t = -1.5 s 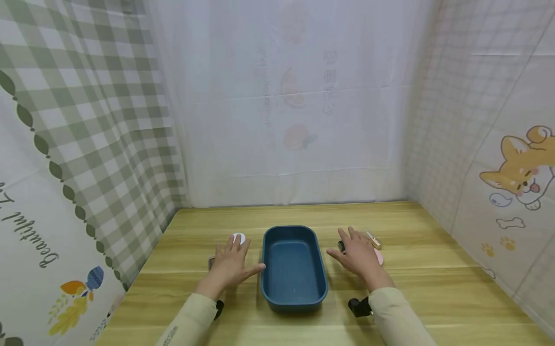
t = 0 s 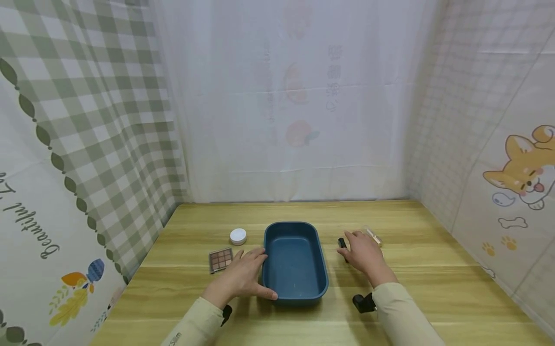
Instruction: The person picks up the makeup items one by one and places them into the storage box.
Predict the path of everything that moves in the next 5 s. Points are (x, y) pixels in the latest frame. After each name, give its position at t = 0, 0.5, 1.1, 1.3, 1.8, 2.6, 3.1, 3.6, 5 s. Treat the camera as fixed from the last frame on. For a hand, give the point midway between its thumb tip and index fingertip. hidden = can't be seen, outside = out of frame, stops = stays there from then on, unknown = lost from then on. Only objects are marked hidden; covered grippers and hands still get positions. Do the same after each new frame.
slim black makeup stick: (344, 251) (344, 251) (344, 246) (342, 246) (341, 243) (332, 232) (320, 234) (306, 250) (288, 292)
right hand: (348, 243) (352, 253) (356, 254) (356, 254) (351, 250) (339, 235) (327, 237) (312, 252) (291, 297)

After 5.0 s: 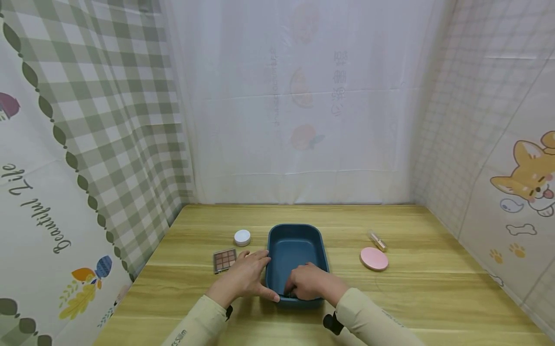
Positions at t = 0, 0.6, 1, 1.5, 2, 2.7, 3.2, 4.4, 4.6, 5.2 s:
right hand: (294, 299) (293, 291) (296, 274) (315, 257) (340, 247) (375, 247) (379, 256) (379, 264) stops

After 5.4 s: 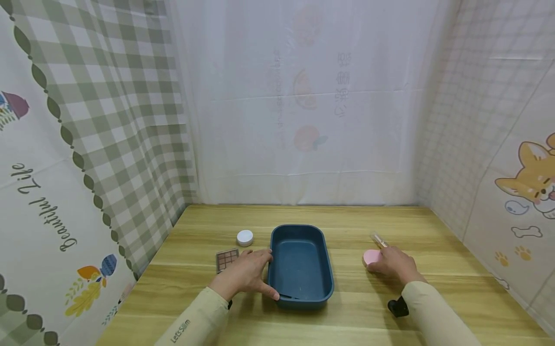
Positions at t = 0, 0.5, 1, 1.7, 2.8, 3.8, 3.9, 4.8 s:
round pink compact: (376, 259) (369, 256) (362, 252) (353, 245) (335, 240) (311, 257) (309, 261) (304, 279)
right hand: (383, 266) (376, 264) (368, 259) (360, 251) (341, 244) (317, 260) (314, 264) (309, 285)

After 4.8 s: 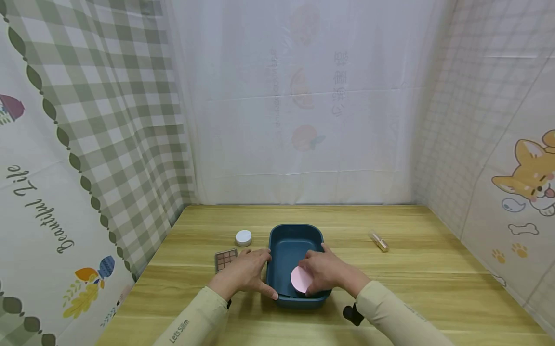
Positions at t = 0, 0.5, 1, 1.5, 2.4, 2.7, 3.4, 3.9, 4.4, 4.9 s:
right hand: (307, 284) (312, 290) (309, 284) (308, 278) (311, 274) (313, 270) (334, 252) (351, 249) (377, 242) (387, 240)

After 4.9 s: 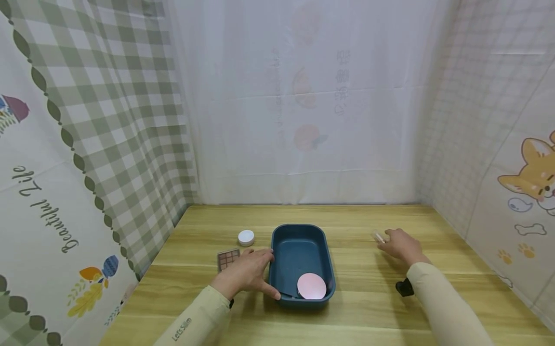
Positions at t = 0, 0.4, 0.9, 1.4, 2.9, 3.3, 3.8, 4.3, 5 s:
gold lipstick with clear cap: (382, 240) (382, 241) (381, 240) (372, 236) (342, 226) (328, 224) (312, 231) (304, 256) (304, 267)
right hand: (390, 240) (389, 242) (391, 246) (380, 240) (349, 230) (335, 226) (320, 235) (309, 258) (314, 270)

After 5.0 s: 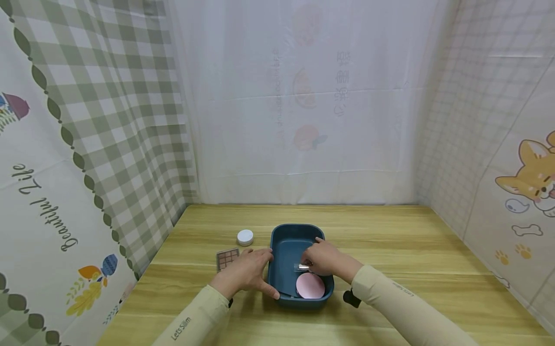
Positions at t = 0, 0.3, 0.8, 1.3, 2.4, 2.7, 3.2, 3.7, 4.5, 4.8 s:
left hand: (282, 280) (282, 280) (282, 281) (282, 280) (278, 278) (274, 281) (255, 272) (233, 264) stops
right hand: (313, 269) (314, 272) (310, 268) (314, 259) (327, 257) (328, 259) (331, 264) stops

